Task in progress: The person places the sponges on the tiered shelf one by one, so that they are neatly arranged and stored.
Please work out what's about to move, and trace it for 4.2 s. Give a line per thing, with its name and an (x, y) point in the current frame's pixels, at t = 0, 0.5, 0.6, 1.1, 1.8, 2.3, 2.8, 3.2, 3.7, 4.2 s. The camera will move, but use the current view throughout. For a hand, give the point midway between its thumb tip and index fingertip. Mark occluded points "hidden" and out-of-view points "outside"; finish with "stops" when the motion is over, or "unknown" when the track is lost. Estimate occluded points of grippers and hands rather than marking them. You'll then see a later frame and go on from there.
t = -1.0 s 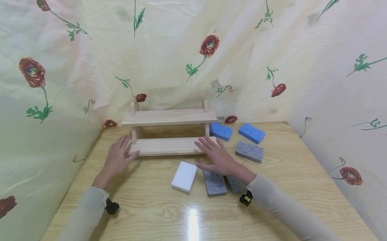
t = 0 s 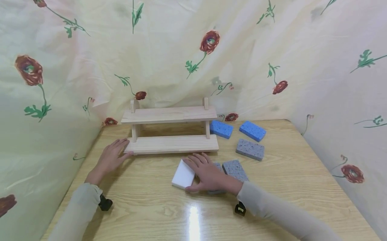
white rectangular sponge: (184, 174) (184, 174) (184, 174) (184, 174) (184, 176) (185, 172) (185, 165) (183, 152) (178, 139) (169, 124)
right hand: (191, 173) (194, 174) (194, 175) (194, 176) (194, 176) (196, 172) (196, 164) (194, 151) (190, 138) (181, 123)

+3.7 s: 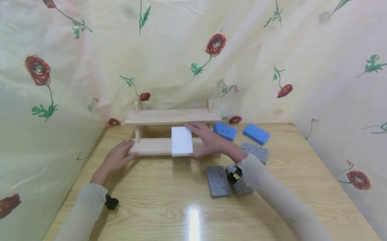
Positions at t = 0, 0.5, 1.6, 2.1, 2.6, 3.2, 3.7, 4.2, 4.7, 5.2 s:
white rectangular sponge: (182, 141) (174, 126) (154, 109) (151, 112) stops
right hand: (194, 140) (185, 125) (166, 109) (163, 110) (161, 111) (160, 111) (160, 111) (161, 111) (164, 112) (171, 118)

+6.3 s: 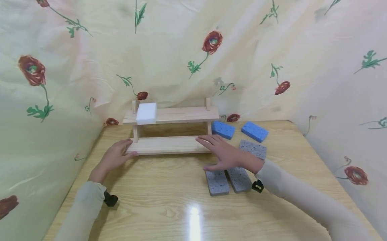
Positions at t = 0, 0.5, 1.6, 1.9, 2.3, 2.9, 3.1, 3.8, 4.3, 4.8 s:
right hand: (206, 153) (218, 163) (225, 176) (227, 177) (226, 178) (224, 177) (224, 177) (223, 175) stops

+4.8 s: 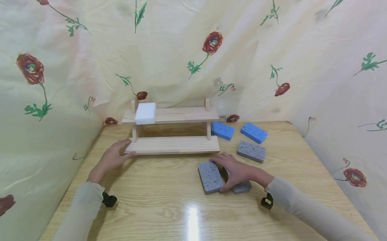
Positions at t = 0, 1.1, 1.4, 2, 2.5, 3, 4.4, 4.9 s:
gray speckled sponge: (210, 177) (209, 170) (207, 166) (202, 158) (197, 154) (193, 148) (180, 125) (176, 117)
right hand: (220, 174) (219, 168) (217, 163) (211, 157) (207, 152) (204, 147) (191, 125) (187, 117)

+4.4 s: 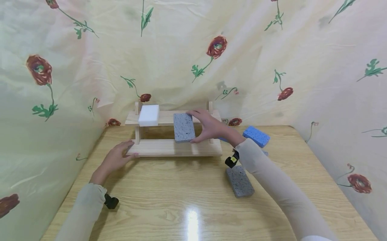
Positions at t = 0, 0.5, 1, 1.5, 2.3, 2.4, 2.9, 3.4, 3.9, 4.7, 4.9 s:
gray speckled sponge: (184, 127) (180, 120) (177, 115) (176, 113) (175, 114) stops
right hand: (194, 127) (190, 120) (187, 115) (186, 113) (185, 114) stops

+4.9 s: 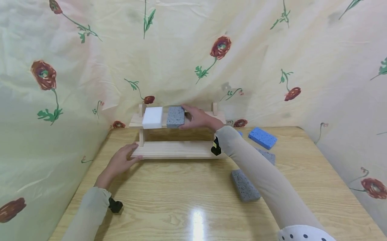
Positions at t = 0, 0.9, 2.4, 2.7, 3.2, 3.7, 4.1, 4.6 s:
right hand: (186, 116) (192, 121) (237, 158) (242, 170) (250, 177) (255, 182) stops

